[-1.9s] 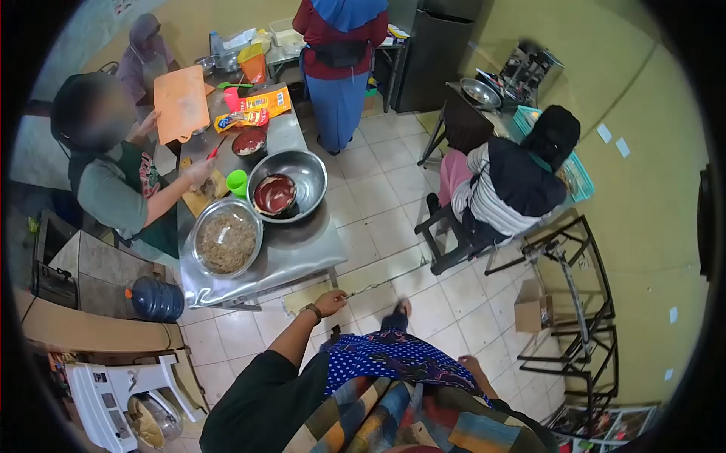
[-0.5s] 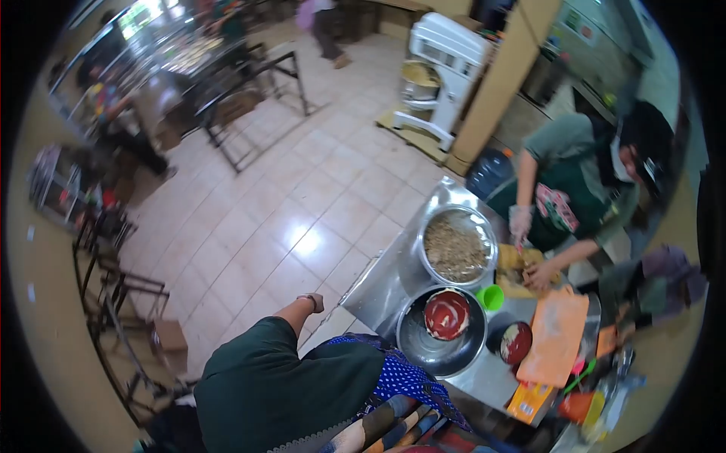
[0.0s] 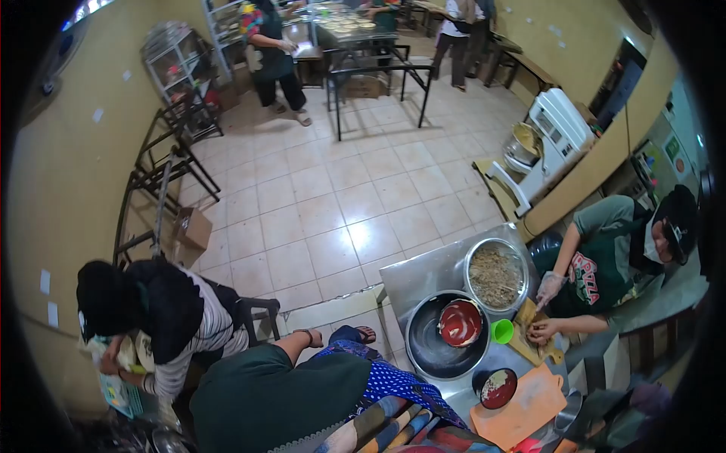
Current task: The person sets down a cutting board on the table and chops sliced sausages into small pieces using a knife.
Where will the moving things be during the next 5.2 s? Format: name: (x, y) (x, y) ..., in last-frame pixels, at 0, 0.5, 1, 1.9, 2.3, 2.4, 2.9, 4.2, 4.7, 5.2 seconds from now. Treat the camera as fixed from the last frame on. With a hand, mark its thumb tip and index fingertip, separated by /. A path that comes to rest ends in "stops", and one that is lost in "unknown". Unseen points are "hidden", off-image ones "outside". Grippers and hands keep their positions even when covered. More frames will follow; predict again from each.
large orange plastic cutting board: (520, 408) (520, 408) (520, 408) (520, 408) (520, 408) (520, 408) (520, 408) (520, 408) (520, 408) (531, 417)
large steel mixing bowl: (447, 335) (447, 335) (447, 335) (447, 335) (447, 335) (447, 335) (447, 335) (438, 330) (440, 332) (434, 319)
left hand: (322, 346)/(318, 342) (333, 326)/(333, 323) (378, 308)/(381, 305) (338, 345)/(338, 344) (353, 362)/(346, 352) (354, 368)/(345, 357) (360, 380)/(348, 372) (410, 305)/(408, 298) (407, 315)/(403, 304) (401, 293)/(396, 280)
right hand: (439, 373)/(437, 373) (399, 401)/(400, 400) (404, 412)/(404, 409) (416, 389)/(414, 389) (437, 391)/(434, 391) (440, 393)/(437, 393) (448, 427)/(446, 424) (497, 397)/(505, 399) (496, 393)/(500, 394) (509, 434)/(515, 435)

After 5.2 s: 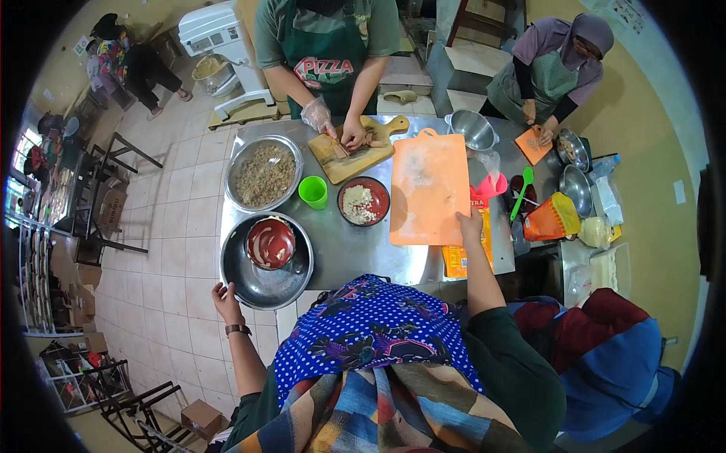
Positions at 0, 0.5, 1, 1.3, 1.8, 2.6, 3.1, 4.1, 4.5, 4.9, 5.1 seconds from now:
large orange plastic cutting board: (430, 189) (482, 187) (423, 248) (401, 263) (370, 267) (378, 255) (385, 246) (386, 231) (396, 242) stops
red bowl of chopped garlic: (363, 202) (363, 202) (363, 202) (363, 202) (364, 200) (404, 168) stops
yellow packet of sausages: hidden (447, 192) (447, 192) (447, 192) (447, 192) (446, 195) (461, 195) (437, 224) stops
left hand: (231, 283)/(222, 282) (273, 269)/(249, 254) (363, 281)/(362, 276) (352, 301)/(351, 297) (326, 302)/(326, 299) (332, 304)/(331, 301) (339, 288)/(339, 289) (389, 280)/(392, 262) (358, 292)/(347, 266) stops
right hand: (455, 211)/(462, 202) (551, 216)/(551, 209) (461, 217)/(458, 211) (424, 230)/(422, 225) (384, 199)/(384, 191) (434, 216)/(431, 215) (456, 222)/(457, 222) (434, 274)/(426, 262) (463, 254)/(462, 242) (460, 237)/(461, 226) (458, 238)/(460, 226)

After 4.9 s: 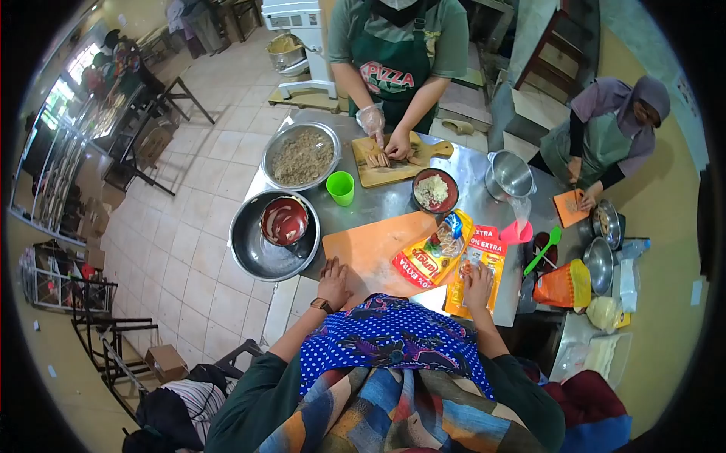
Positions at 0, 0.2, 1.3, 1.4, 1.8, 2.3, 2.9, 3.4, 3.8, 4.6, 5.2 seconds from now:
left hand: (351, 295)/(345, 265) (350, 294)/(345, 266) (426, 276)/(440, 245) (410, 287)/(422, 255) (347, 253)/(333, 233) (299, 234)/(343, 222) (342, 303)/(341, 306) (337, 285)/(337, 287) (336, 290)/(326, 284) (307, 261)/(306, 270) (312, 280)/(305, 286)
right hand: (467, 275)/(472, 265) (466, 275)/(471, 264) (413, 222)/(371, 225) (390, 227)/(348, 235) (350, 246)/(318, 242) (352, 273)/(341, 253) (404, 259)/(395, 253) (444, 280)/(445, 281) (435, 283)/(431, 279) (409, 267)/(411, 251) unknown

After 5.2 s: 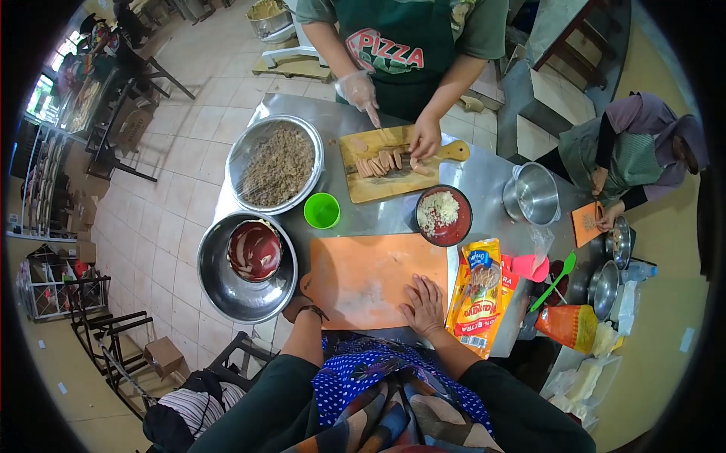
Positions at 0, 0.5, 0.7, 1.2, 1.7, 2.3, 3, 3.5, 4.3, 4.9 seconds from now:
left hand: (297, 298)/(290, 303) (293, 295)/(291, 302) (297, 295)/(292, 300) (302, 308)/(300, 314) (302, 306)/(302, 313) (303, 306)/(303, 313) (292, 300)/(291, 307) stops

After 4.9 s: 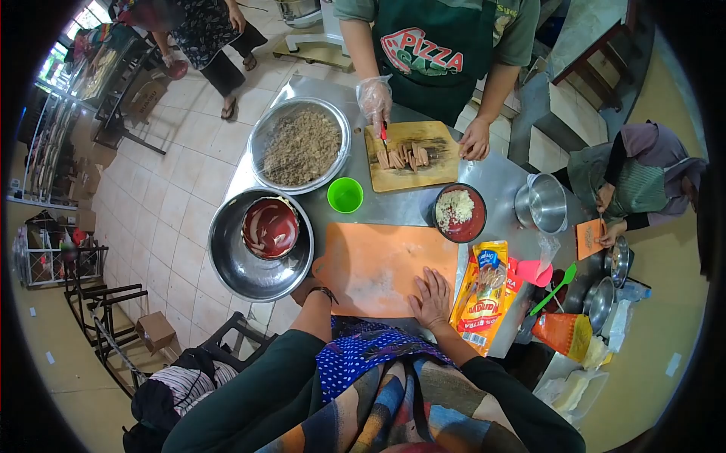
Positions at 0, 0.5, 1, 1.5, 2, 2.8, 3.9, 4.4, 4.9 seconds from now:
large orange plastic cutting board: (389, 270) (389, 270) (387, 273) (382, 272) (393, 271) (335, 138) (289, 160) stops
green plastic cup: (345, 195) (345, 195) (345, 195) (345, 195) (345, 195) hidden (516, 194) (510, 212) (510, 212)
wooden cutting board: (413, 156) (413, 156) (413, 156) (413, 156) (413, 156) (413, 156) (413, 156) (405, 176) (397, 197)
pile of sausage slices: (403, 157) (403, 157) (403, 157) (403, 157) (403, 157) (403, 157) (403, 157) (394, 182) (395, 206)
left hand: (299, 278)/(299, 287) (298, 273)/(301, 282) (278, 285)/(297, 276) (320, 312)/(326, 313) (353, 309)/(360, 315) (264, 199)/(258, 170) (344, 206)/(352, 192) (374, 221)/(368, 181) (379, 260)/(378, 213)
right hand: (412, 298)/(417, 277) (408, 303)/(417, 281) (429, 262)/(427, 247) (399, 238)/(398, 233) (416, 327)/(407, 306) (391, 158)/(395, 145) (505, 201)/(536, 184) (507, 220)/(532, 198) (444, 236)/(451, 217)

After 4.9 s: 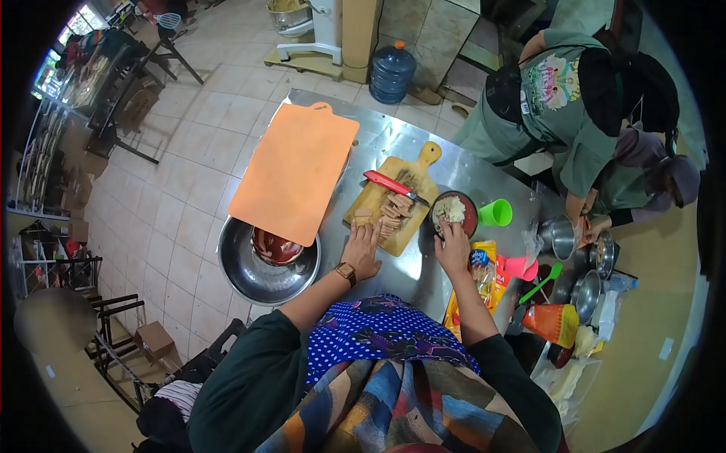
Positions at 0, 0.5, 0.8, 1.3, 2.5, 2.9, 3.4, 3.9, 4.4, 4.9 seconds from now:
wooden cutting board: (392, 204) (389, 243) stops
red-handled knife: (395, 187) (379, 230) (371, 226) (411, 261) (402, 287) (409, 292) (419, 294) (418, 287) (418, 284) (418, 291)
pile of sausage slices: (392, 212) (390, 263) (389, 266) (391, 253) (391, 253) (391, 253) (391, 253) (393, 243) (391, 224) (390, 226)
left hand: (379, 262)/(378, 219) (376, 297)/(381, 264) (373, 298)/(376, 275) (412, 286)/(419, 276) (394, 307)/(399, 294) (390, 313)/(394, 296) (399, 313)/(400, 291) (396, 274)/(415, 260) (401, 242)/(409, 220) (386, 238)/(386, 226)
right hand: (437, 238)/(443, 220) (390, 237)/(387, 222) (383, 234)/(378, 221) (432, 270)/(432, 261) (398, 311)/(404, 302) (396, 308)/(404, 303) (413, 292)/(409, 292) (413, 286)/(414, 286) (412, 286)/(414, 287) (416, 290)/(416, 287)

